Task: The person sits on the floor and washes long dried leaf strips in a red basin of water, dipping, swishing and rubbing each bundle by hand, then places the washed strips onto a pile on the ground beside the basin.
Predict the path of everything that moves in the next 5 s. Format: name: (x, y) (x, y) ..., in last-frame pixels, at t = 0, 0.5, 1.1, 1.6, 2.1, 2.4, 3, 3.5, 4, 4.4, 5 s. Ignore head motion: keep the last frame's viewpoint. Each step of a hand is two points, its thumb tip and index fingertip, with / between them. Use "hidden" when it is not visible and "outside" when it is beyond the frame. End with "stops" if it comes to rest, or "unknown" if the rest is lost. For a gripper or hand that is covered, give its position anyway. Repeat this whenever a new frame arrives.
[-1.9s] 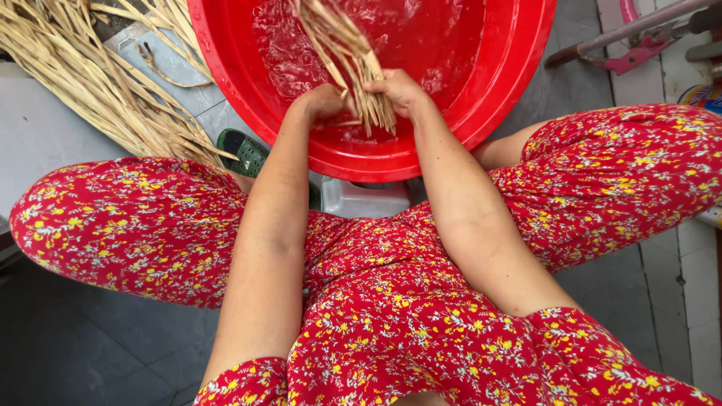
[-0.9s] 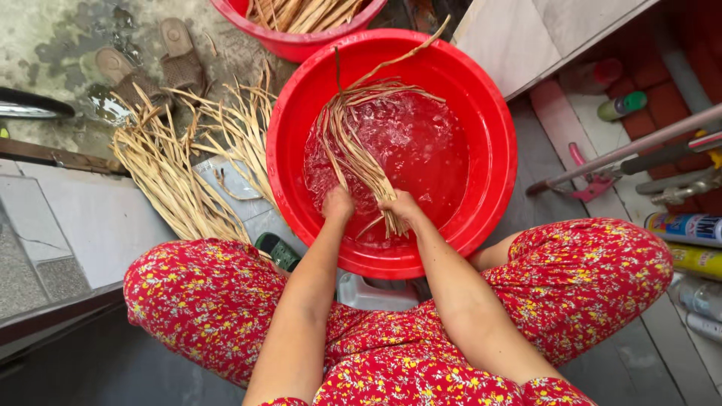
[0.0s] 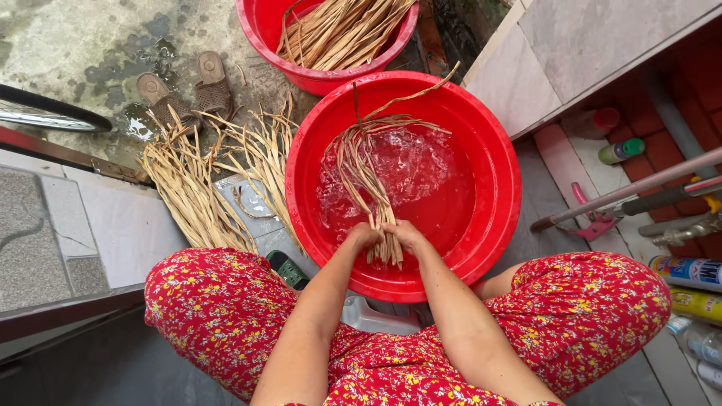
thick bundle of dried leaf strips: (361, 175) (361, 174) (358, 178) (365, 177) (365, 177) (364, 169) (371, 166) (403, 173) (401, 181) (375, 151) (396, 181)
left hand: (392, 236)/(387, 234) (393, 223)/(389, 218) (396, 242)/(391, 237) (398, 230)/(400, 223) (398, 252)/(395, 250) (395, 232)/(393, 238) (410, 225)/(406, 228) (378, 218)/(384, 223) (397, 221)/(400, 239) (342, 196)/(354, 200) (404, 229)/(401, 241)
right hand: (372, 217)/(368, 219) (379, 214)/(372, 221) (373, 233)/(370, 243) (383, 207)/(371, 224) (371, 228)/(368, 233) (372, 210)/(367, 225) (375, 200)/(371, 199) (461, 156)/(433, 158) (391, 173)/(389, 171) (469, 160)/(443, 159) (393, 167)/(383, 169)

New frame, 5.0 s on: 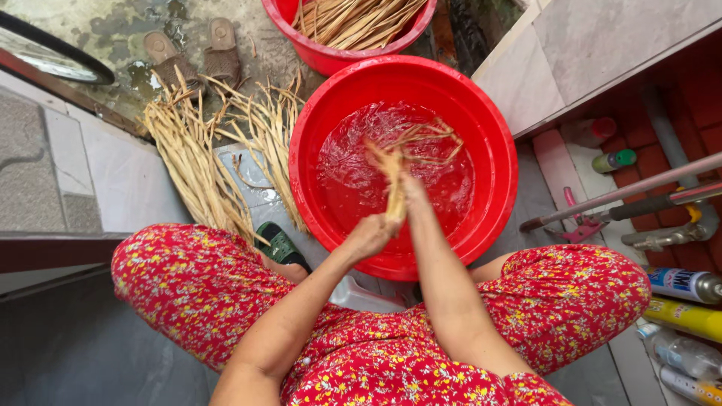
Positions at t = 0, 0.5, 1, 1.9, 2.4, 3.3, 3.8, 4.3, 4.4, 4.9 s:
thick bundle of dried leaf strips: (394, 169) (371, 143) (422, 182) (427, 191) (390, 167) (343, 144) (400, 192) (386, 141) (384, 147) (394, 128)
left hand: (397, 217)/(393, 229) (365, 182)/(369, 189) (401, 230)/(395, 248) (397, 237)/(394, 248) (393, 226)/(394, 230) (378, 181)/(382, 190) (408, 248)/(402, 264) (372, 195)/(370, 199) (360, 209)/(358, 205) (377, 187)/(375, 183)
right hand: (392, 155)/(382, 157) (392, 150)/(370, 156) (414, 143)/(405, 145) (446, 149)/(423, 146) (381, 168)/(380, 159) (384, 158)/(355, 165) (387, 172)/(381, 171) (439, 174)/(431, 173) (427, 189)/(426, 189) (397, 188)/(398, 184)

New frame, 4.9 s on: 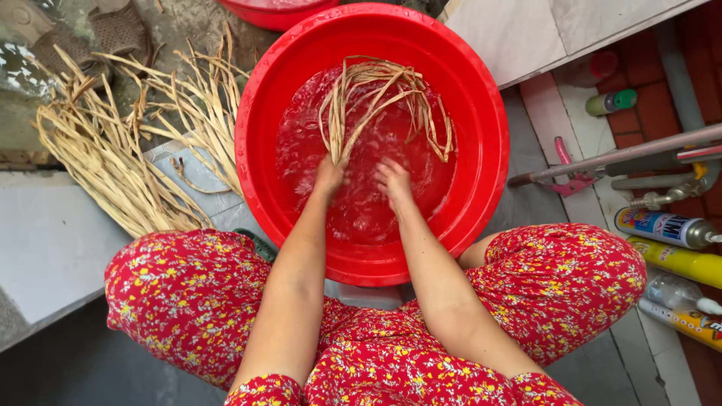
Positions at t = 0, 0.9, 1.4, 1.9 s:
thick bundle of dried leaf strips: (361, 85) (392, 158) (368, 113) (402, 136)
left hand: (353, 156)/(349, 150) (403, 216)/(392, 217) (357, 171)/(359, 184) (365, 181)/(355, 173)
right hand: (375, 156)/(375, 148) (378, 147)/(367, 139) (384, 121)/(359, 124) (458, 132)/(436, 132)

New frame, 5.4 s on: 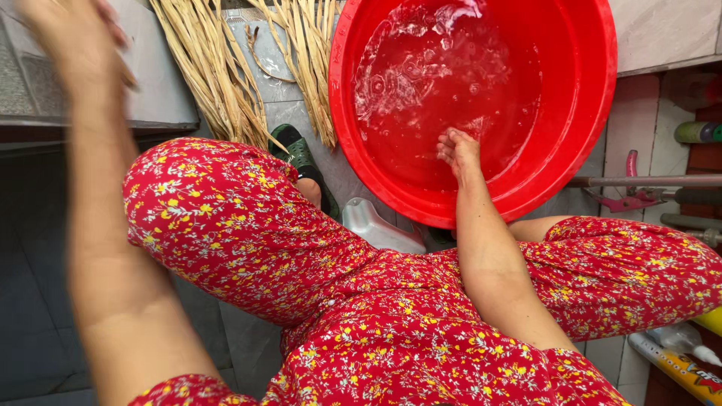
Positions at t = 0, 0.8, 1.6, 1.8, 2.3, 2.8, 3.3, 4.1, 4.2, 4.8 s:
thin bundle of dried leaf strips: hidden hidden (289, 44) (261, 25) outside (418, 15) (431, 101) (471, 68) (449, 71) (439, 63)
left hand: outside (268, 92)/(256, 80) (300, 92)/(295, 85) (277, 68)/(276, 62) (151, 1)/outside (415, 77)/(419, 36) (381, 99)/(357, 62) (427, 120)/(418, 109) (421, 138)/(417, 135) (403, 89)/(430, 103)
right hand: (451, 125)/(446, 122) (444, 137)/(440, 132) (432, 144)/(427, 139) (429, 137)/(424, 132) (421, 115)/(414, 109) (420, 106)/(413, 99) (488, 116)/(491, 124) (418, 110)/(413, 115) (410, 113)/(403, 120) (402, 90)/(394, 84)

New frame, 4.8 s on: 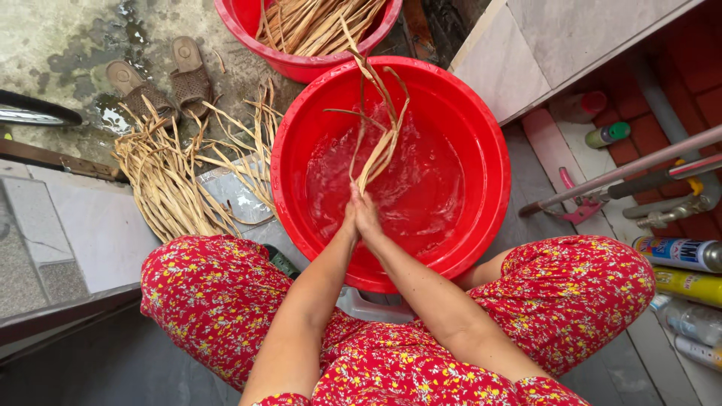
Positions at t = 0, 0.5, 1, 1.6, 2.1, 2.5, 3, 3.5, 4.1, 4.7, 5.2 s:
thin bundle of dried leaf strips: (381, 149) (373, 152) (390, 145) (435, 193) (373, 164) (414, 199) (372, 159) (414, 184) (372, 156) (397, 176) (389, 164)
left hand: (360, 178)/(387, 180) (345, 172)/(367, 180) (376, 187)/(384, 199) (414, 252)/(402, 250) (363, 214)/(363, 222) (362, 223)/(365, 229) (361, 212)/(366, 212) (384, 230)/(385, 236) (351, 206)/(356, 212) (347, 211)/(355, 213) (377, 222)/(377, 236)
right hand: (356, 179)/(350, 177) (353, 180)/(342, 175) (369, 176)/(360, 178) (436, 166)/(428, 164) (348, 176)/(343, 179) (463, 153)/(445, 151) (361, 166)/(352, 162) (410, 154)/(401, 156) (357, 167)/(345, 171) (455, 149)/(431, 154) (369, 170)/(366, 168)

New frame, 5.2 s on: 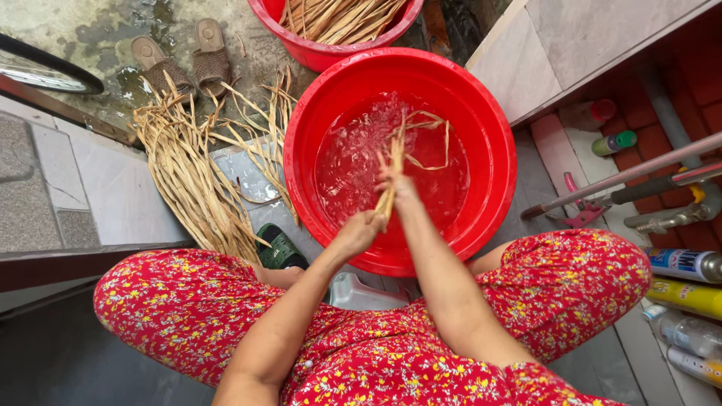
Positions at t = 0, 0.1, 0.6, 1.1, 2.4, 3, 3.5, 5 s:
thin bundle of dried leaf strips: (396, 158) (410, 168) (380, 154) (379, 165) (368, 151) (369, 154) (371, 166) (388, 194)
left hand: (379, 214)/(378, 227) (379, 214)/(377, 229) (325, 183)/(335, 179) (375, 205)/(376, 220) (347, 202)/(351, 214) (348, 198)/(351, 206) (354, 206)/(359, 208) (337, 217)/(337, 232)
right hand: (376, 162)/(373, 161) (397, 159)/(396, 147) (477, 162)/(454, 173) (363, 164)/(361, 160) (333, 171)/(330, 172) (360, 161)/(347, 168) (368, 161)/(358, 172) (447, 151)/(433, 148)

